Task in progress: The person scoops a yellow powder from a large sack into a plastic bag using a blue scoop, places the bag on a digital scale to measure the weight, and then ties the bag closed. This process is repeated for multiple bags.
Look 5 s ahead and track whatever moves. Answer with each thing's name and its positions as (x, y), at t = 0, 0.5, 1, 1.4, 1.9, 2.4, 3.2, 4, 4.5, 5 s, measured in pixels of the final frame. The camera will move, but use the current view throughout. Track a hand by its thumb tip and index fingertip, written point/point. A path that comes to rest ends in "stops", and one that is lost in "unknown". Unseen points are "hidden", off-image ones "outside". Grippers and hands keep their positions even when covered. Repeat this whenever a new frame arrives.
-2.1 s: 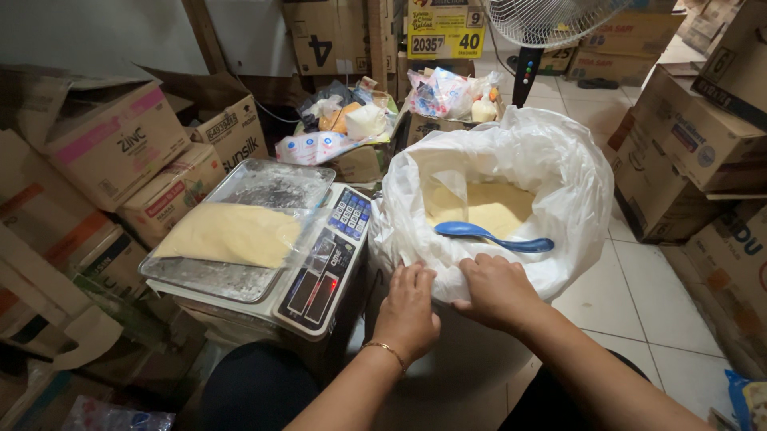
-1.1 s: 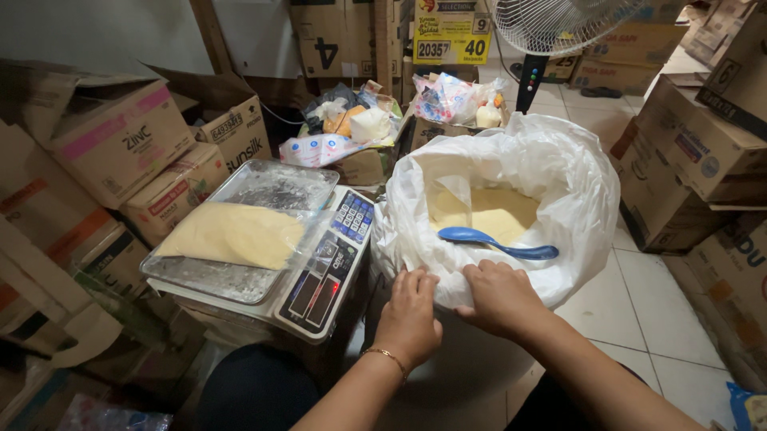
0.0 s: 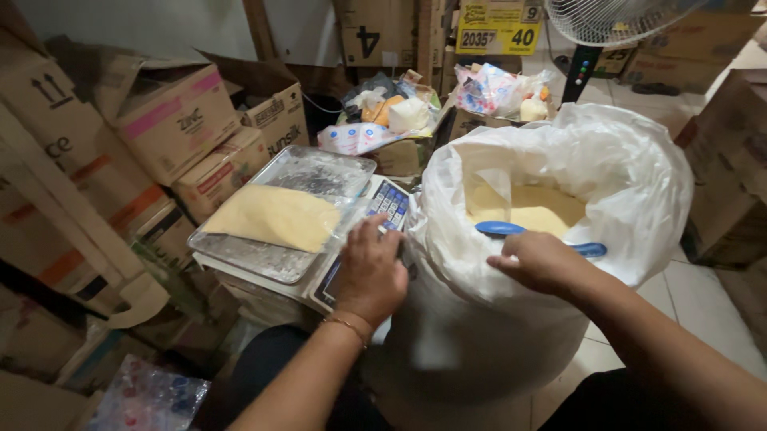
clear plastic bag of yellow powder: (278, 217) (278, 217) (285, 211) (257, 211) (278, 209) (255, 207) (291, 175) (305, 153) (253, 150) (239, 212)
left hand: (397, 264)/(400, 240) (344, 262)/(355, 238) (346, 241)/(335, 237) (350, 217)/(340, 221) (350, 225)/(328, 197) (300, 188)/(293, 165) (250, 63)/(254, 40) (242, 85)/(253, 82) (177, 39)/(186, 32) (285, 165)/(285, 147)
right hand: (493, 263)/(509, 263) (426, 230)/(426, 219) (367, 218)/(379, 207) (433, 168)/(440, 154) (381, 216)/(392, 189) (342, 208)/(348, 221) (278, 58)/(289, 46) (311, 73)/(315, 77) (263, 47)/(261, 52) (333, 145)/(330, 149)

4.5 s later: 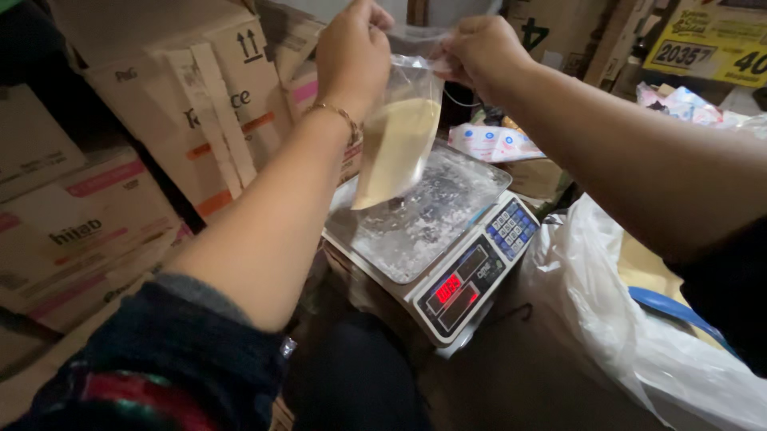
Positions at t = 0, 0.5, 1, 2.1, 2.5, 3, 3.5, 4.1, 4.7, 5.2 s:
clear plastic bag of yellow powder: (398, 144) (370, 202) (401, 207) (415, 218) (426, 215) (422, 221) (422, 221) (422, 221) (410, 215) (395, 208)
blue plastic scoop: (677, 310) (677, 310) (677, 310) (677, 310) (677, 310) (677, 310) (738, 324) (733, 339) (742, 305) (578, 272)
left hand: (373, 25)/(383, 19) (434, 172)/(440, 154) (479, 244)/(451, 207) (381, 238)/(414, 180) (418, 229)/(436, 177) (502, 276)/(524, 229) (623, 345)/(629, 319) (597, 310)/(606, 287) (480, 253)/(487, 241) (466, 220)/(486, 204)
right hand: (444, 42)/(440, 47) (478, 157)/(473, 160) (490, 205)/(487, 197) (479, 203)/(470, 200) (509, 224)/(515, 197) (701, 304)/(711, 289) (750, 351)/(751, 352) (726, 333)/(742, 347) (745, 312)/(712, 319) (593, 264)/(576, 278)

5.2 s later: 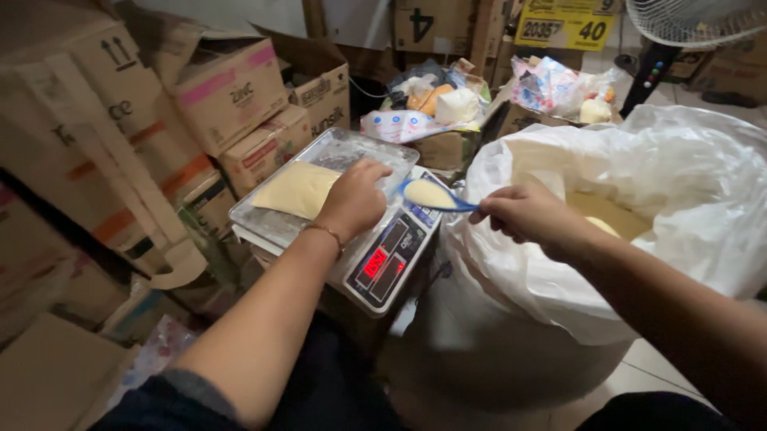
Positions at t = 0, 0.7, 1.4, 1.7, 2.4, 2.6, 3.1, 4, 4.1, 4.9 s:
clear plastic bag of yellow powder: (304, 190) (335, 200) (303, 188) (321, 194) stops
blue plastic scoop: (451, 202) (362, 163) (414, 180) (448, 189) (570, 219) (547, 229) (565, 200) (382, 180) (382, 180) (568, 189)
left hand: (374, 190)/(389, 172) (337, 159)/(351, 140) (369, 179)/(361, 152) (329, 229)/(329, 225) (356, 239)/(360, 232) (355, 238)/(357, 230) (346, 238)/(352, 233) (381, 240)/(382, 233) (381, 240)/(380, 233) (409, 284)/(417, 276)
right hand: (484, 205)/(474, 221) (384, 162)/(392, 162) (450, 183)/(445, 187) (489, 186)/(481, 196) (595, 219)/(604, 221) (570, 229)/(576, 237) (609, 207)/(598, 222) (406, 180)/(410, 182) (407, 183)/(409, 180) (602, 188)/(601, 204)

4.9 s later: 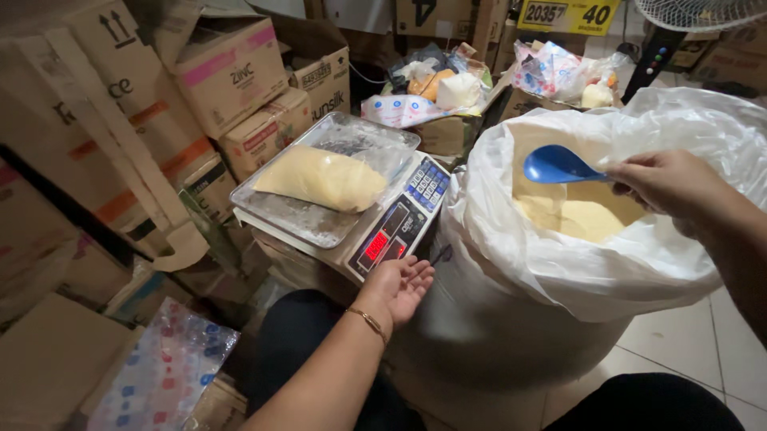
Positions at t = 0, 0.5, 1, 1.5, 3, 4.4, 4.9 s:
blue plastic scoop: (575, 170) (544, 210) (581, 201) (476, 180) (567, 202) (464, 174) (591, 183)
left hand: (412, 266)/(420, 259) (413, 268)/(420, 260) (415, 268)/(423, 258) (401, 242)/(403, 230) (428, 263)/(426, 244) (414, 252)/(409, 238) (404, 255)/(404, 237)
right hand: (610, 168)/(608, 185) (567, 220)/(572, 225) (621, 210)/(603, 223) (522, 176)/(513, 189) (599, 209)/(603, 214) (514, 168)/(506, 181) (638, 184)/(629, 203)

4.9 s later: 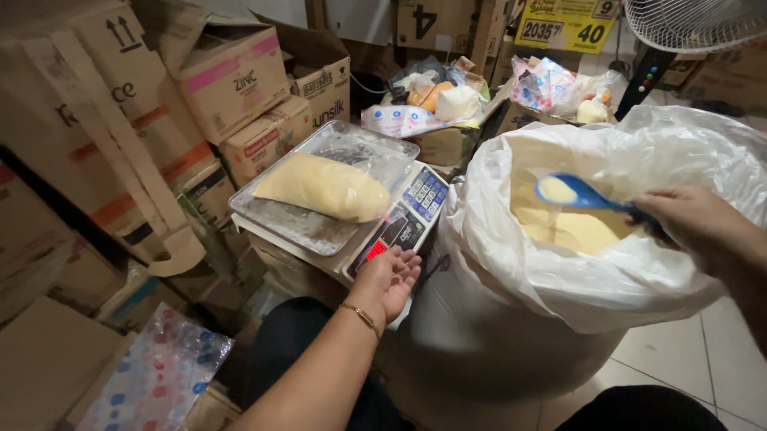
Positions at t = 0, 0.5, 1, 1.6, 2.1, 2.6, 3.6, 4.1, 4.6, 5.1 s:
clear plastic bag of yellow powder: (325, 188) (325, 188) (308, 175) (313, 139) (328, 139) (332, 147) (337, 174) (342, 173) (359, 175) (460, 240)
blue plastic scoop: (590, 198) (564, 225) stops
left hand: (404, 265)/(404, 247) (406, 251)/(412, 210) (373, 199)/(372, 197) (288, 60)/(271, 70) (292, 38)/(259, 48) (313, 81)/(301, 85) (364, 128)/(365, 117) (348, 111)/(352, 127) (355, 91)/(367, 106) (494, 125)/(498, 140)
right hand: (634, 199)/(625, 217) (474, 183)/(472, 178) (405, 174)/(410, 184) (353, 51)/(353, 62) (372, 32)/(371, 48) (345, 71)/(353, 64) (312, 84)/(302, 88) (371, 85)/(371, 83) (364, 138)/(371, 106) (459, 200)/(445, 163)

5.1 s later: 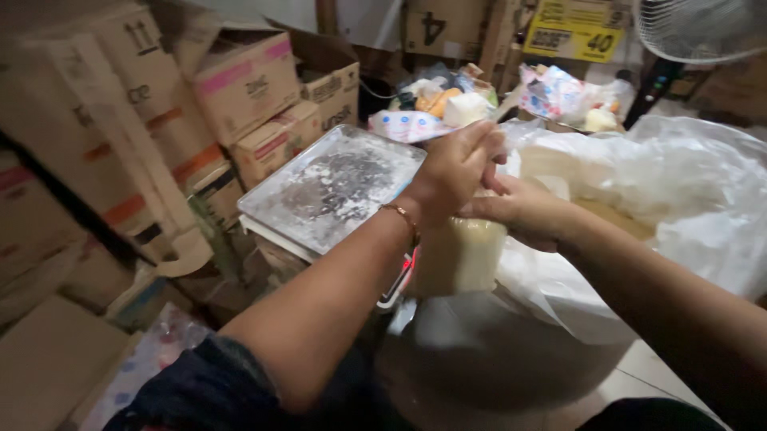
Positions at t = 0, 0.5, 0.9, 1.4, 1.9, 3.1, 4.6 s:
clear plastic bag of yellow powder: (461, 249) (559, 208) (555, 231) (600, 77) (540, 240) (570, 180) (577, 185)
left hand: (499, 137)/(502, 152) (648, 104)/(646, 99) (621, 153)/(639, 130) (756, 77)/outside (556, 175)/(564, 177) (447, 127)/(442, 112) (559, 221)/(536, 142)
right hand: (462, 209)/(449, 173) (575, 135)/(582, 128) (573, 167)/(559, 155) (675, 67)/(673, 41) (528, 206)/(532, 204) (609, 96)/(565, 126) (597, 108)/(564, 142)

